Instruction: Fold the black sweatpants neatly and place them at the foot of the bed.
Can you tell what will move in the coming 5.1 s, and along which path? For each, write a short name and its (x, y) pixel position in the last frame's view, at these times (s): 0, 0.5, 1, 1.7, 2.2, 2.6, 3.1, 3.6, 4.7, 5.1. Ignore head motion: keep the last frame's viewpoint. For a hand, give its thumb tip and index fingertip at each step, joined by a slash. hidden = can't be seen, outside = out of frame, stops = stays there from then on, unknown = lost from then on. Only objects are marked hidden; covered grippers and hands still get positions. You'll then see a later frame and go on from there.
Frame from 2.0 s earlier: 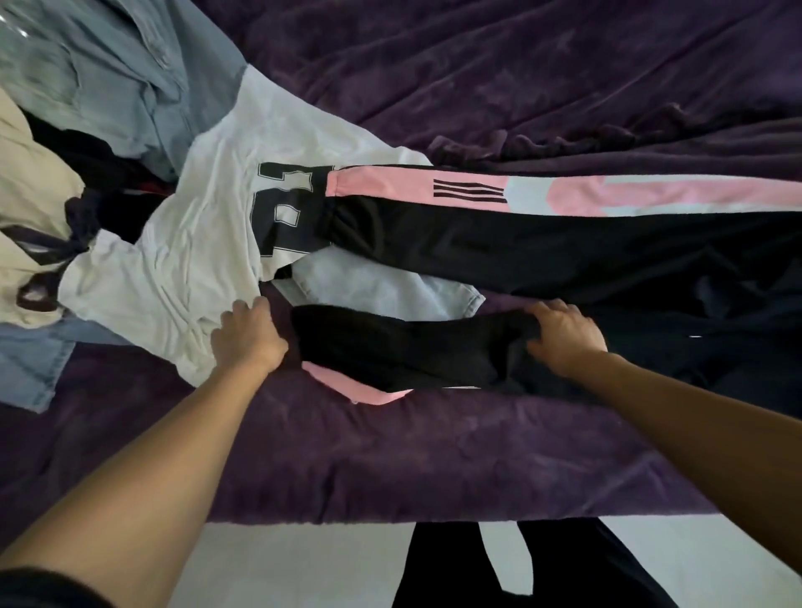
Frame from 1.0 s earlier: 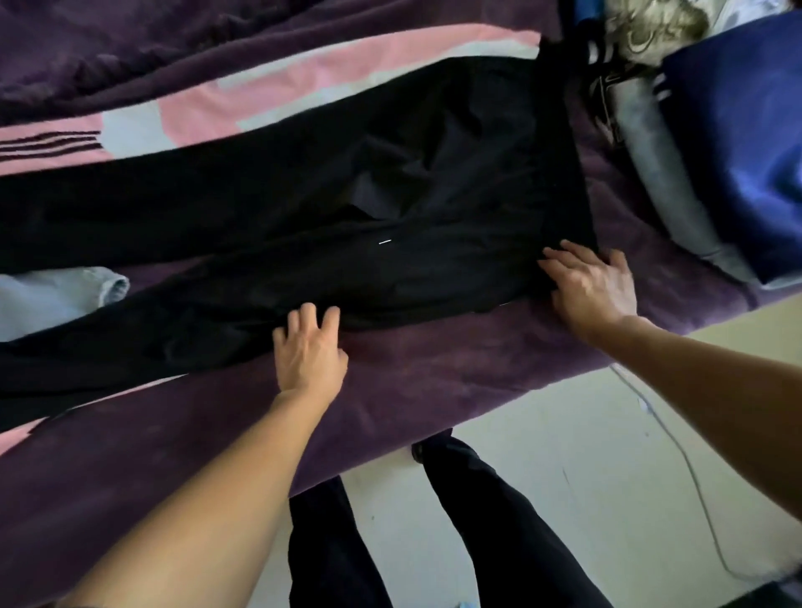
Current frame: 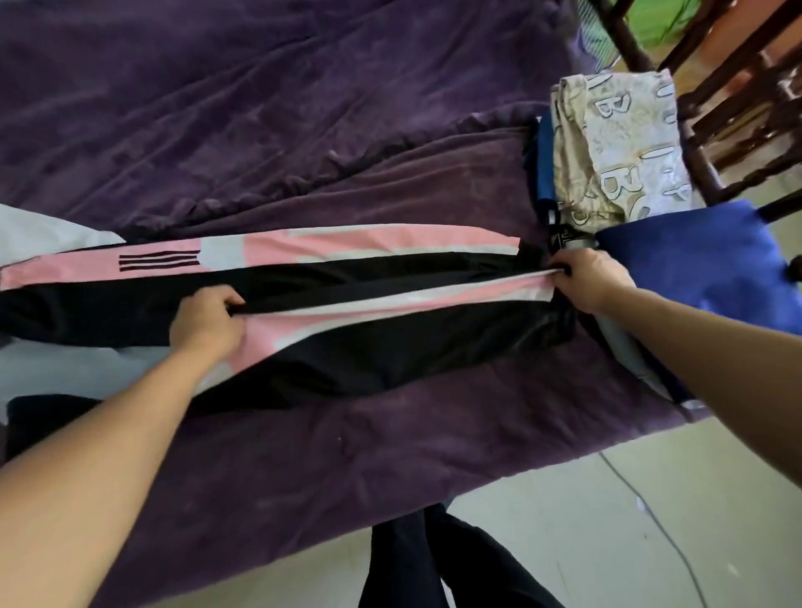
black sweatpants with pink stripes: (338, 326) (318, 301) (333, 296) (216, 294) (260, 293) (261, 298) (301, 289) (364, 315) (295, 305) (293, 299)
left hand: (235, 320)/(244, 303) (263, 280)/(253, 266) (98, 484)/(89, 449) outside (26, 286)/(18, 291) outside (111, 252)/(98, 213) (270, 305)/(248, 273) (253, 301)/(247, 279) (225, 322)/(231, 304)
right hand: (553, 275)/(545, 266) (491, 270)/(491, 241) (310, 367)/(307, 362) (110, 270)/(130, 272) (148, 299)/(163, 267) (174, 300)/(190, 270) (201, 294)/(213, 266) (451, 280)/(463, 263) (302, 268)/(332, 248) (267, 303)/(292, 257)

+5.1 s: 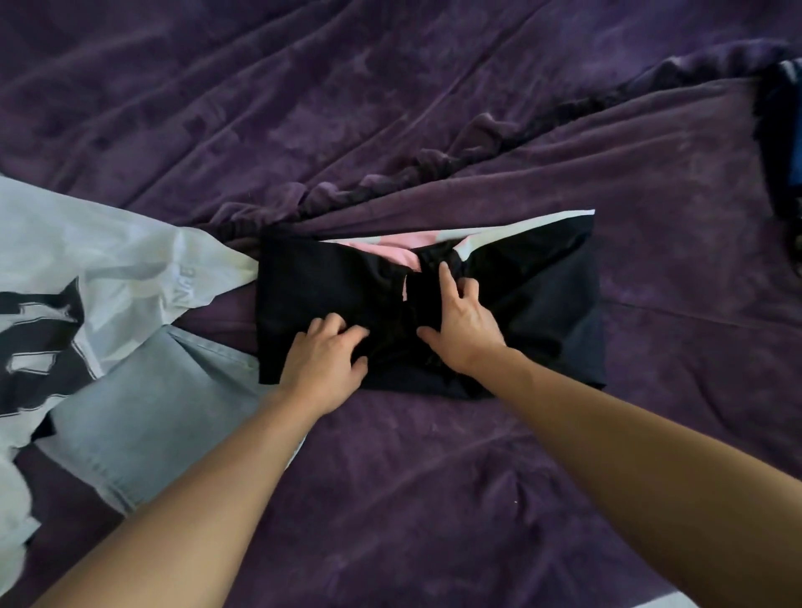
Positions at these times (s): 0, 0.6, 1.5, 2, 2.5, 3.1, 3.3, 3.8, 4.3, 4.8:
black sweatpants with pink stripes: (420, 311) (460, 321) (343, 312) (371, 361) (706, 564) outside outside outside outside outside
left hand: (364, 353)/(365, 326) (432, 304)/(455, 287) (297, 284)/(259, 272) (298, 341)/(299, 300) (577, 491)/(570, 440) outside outside outside outside outside/(787, 591)
right hand: (417, 327)/(444, 264) (591, 282)/(603, 278) (387, 298)/(409, 252) (401, 340)/(419, 287) (715, 497)/(743, 410) outside outside outside outside outside

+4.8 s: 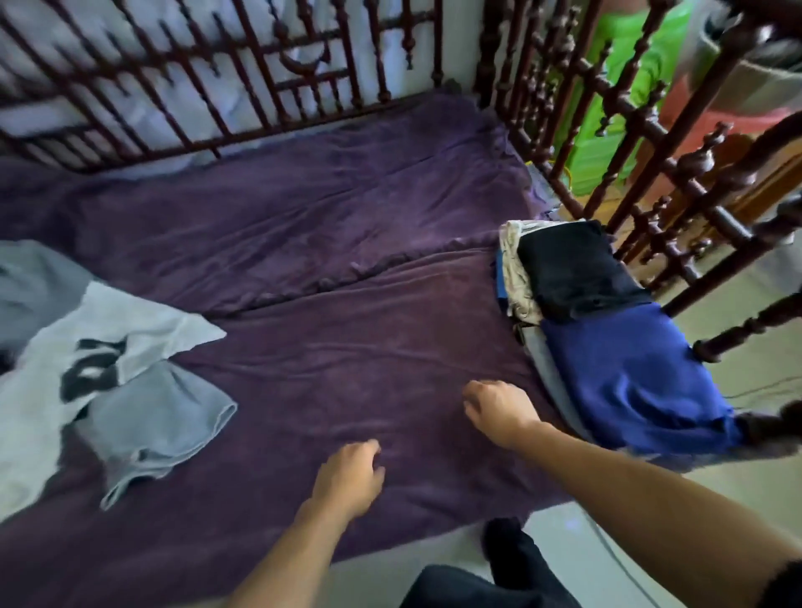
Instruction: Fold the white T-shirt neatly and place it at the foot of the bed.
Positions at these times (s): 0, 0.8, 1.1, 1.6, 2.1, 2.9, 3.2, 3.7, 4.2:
white printed T-shirt: (88, 364) (88, 364) (88, 364) (88, 364) (98, 388) (19, 297) outside outside outside
left hand: (383, 462)/(380, 448) outside outside outside outside/(4, 456) outside unknown
right hand: (465, 401)/(467, 396) (134, 470)/(146, 463) (23, 492)/(38, 488) outside/(1, 507) outside outside outside unknown

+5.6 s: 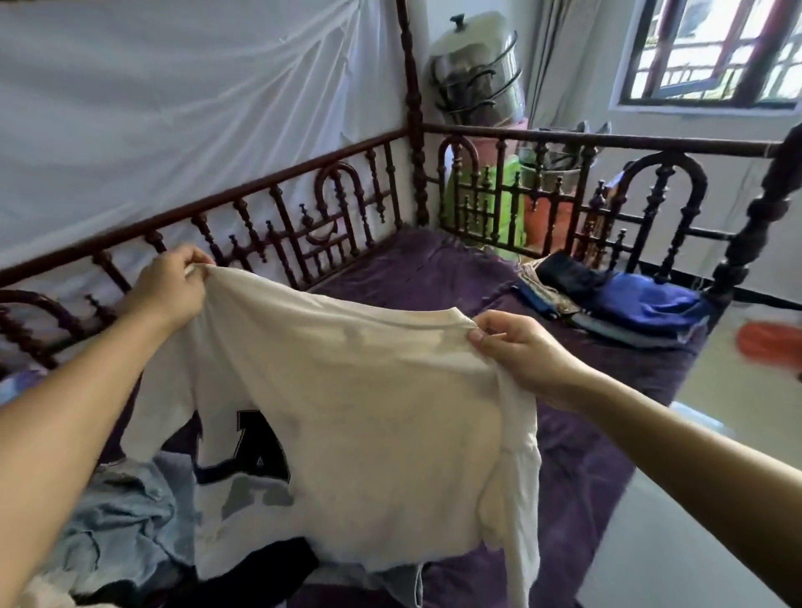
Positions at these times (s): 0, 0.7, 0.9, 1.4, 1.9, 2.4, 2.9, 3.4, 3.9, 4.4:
white printed T-shirt: (357, 426) (510, 375) (517, 374) (499, 414) (496, 387) (506, 404) (509, 397) (513, 399) (516, 403) (511, 399)
left hand: (202, 264)/(215, 264) (478, 296)/(481, 300) (486, 309)/(483, 306) (416, 411)/(405, 401) (409, 409)/(407, 408) (417, 435)/(400, 443) (429, 449)/(429, 459) (441, 447)/(434, 447) (514, 458)/(510, 457) (535, 474)/(511, 448)
right hand: (466, 332)/(466, 349) (597, 338)/(595, 346) (607, 349)/(606, 348) (483, 347)/(465, 336) (531, 339)/(530, 341) (523, 347)/(541, 351) (536, 359)/(550, 366) (568, 353)/(562, 347) (609, 379)/(613, 378) (570, 355)/(569, 358)

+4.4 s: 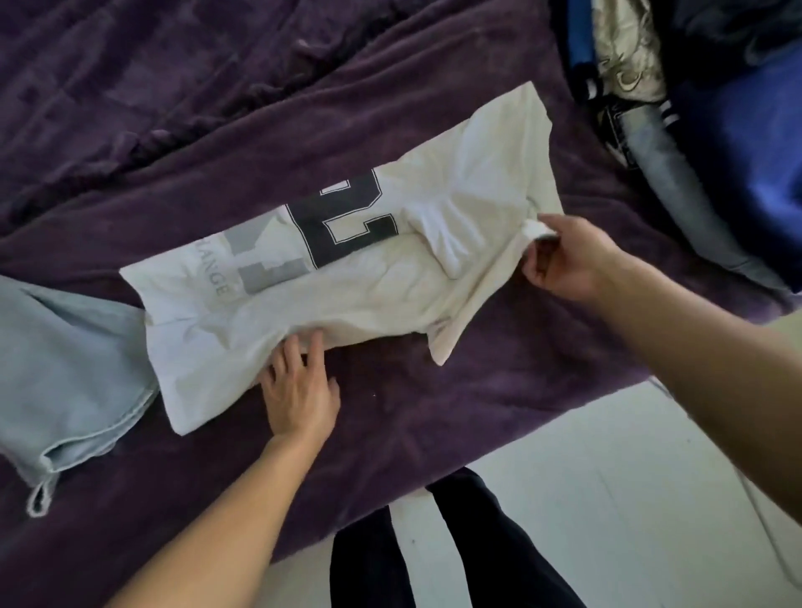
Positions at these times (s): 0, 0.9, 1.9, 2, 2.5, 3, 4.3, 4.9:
white printed T-shirt: (357, 263) (356, 270) (369, 322) (369, 320) (373, 321) (364, 288) (373, 276) (390, 256)
left hand: (331, 394)/(315, 343) (271, 390)/(270, 372) (219, 492)/(237, 470) (222, 490)/(241, 464) (276, 471)/(290, 453) (226, 424)/(230, 400) (334, 301)/(332, 290) (423, 196)/(413, 180)
right hand: (535, 221)/(527, 227) (489, 249)/(504, 271) (538, 296)/(547, 301) (578, 324)/(588, 324) (516, 427)/(502, 413) (525, 183)/(526, 199) (471, 159)/(492, 174) (497, 116)/(490, 122)

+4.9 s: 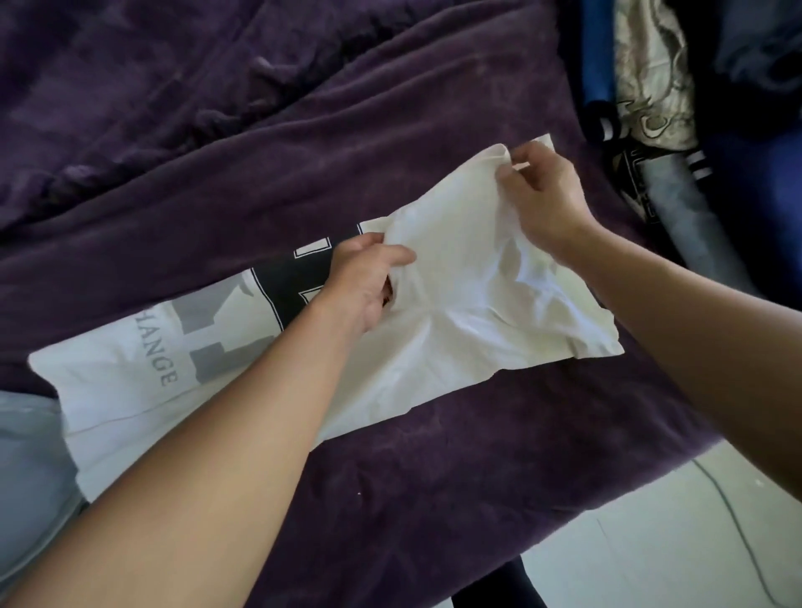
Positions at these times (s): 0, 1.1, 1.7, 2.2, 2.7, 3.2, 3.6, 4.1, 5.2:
white printed T-shirt: (376, 326) (375, 332) (330, 353) (353, 340) (434, 296) (441, 293) (442, 294) (419, 292) (511, 291)
left hand: (416, 259)/(404, 242) (324, 356)/(306, 326) (74, 425)/(46, 430) (100, 406)/(94, 421) (389, 274)/(378, 275) (440, 288)/(430, 251) (303, 268)/(299, 255) (251, 259)/(243, 268) (531, 193)/(547, 171)
right hand: (504, 167)/(497, 172) (476, 291)/(456, 276) (221, 406)/(228, 355) (245, 380)/(270, 322) (518, 269)/(518, 243) (558, 286)/(554, 258) (437, 365)/(439, 323) (305, 441)/(300, 476) (610, 364)/(586, 372)

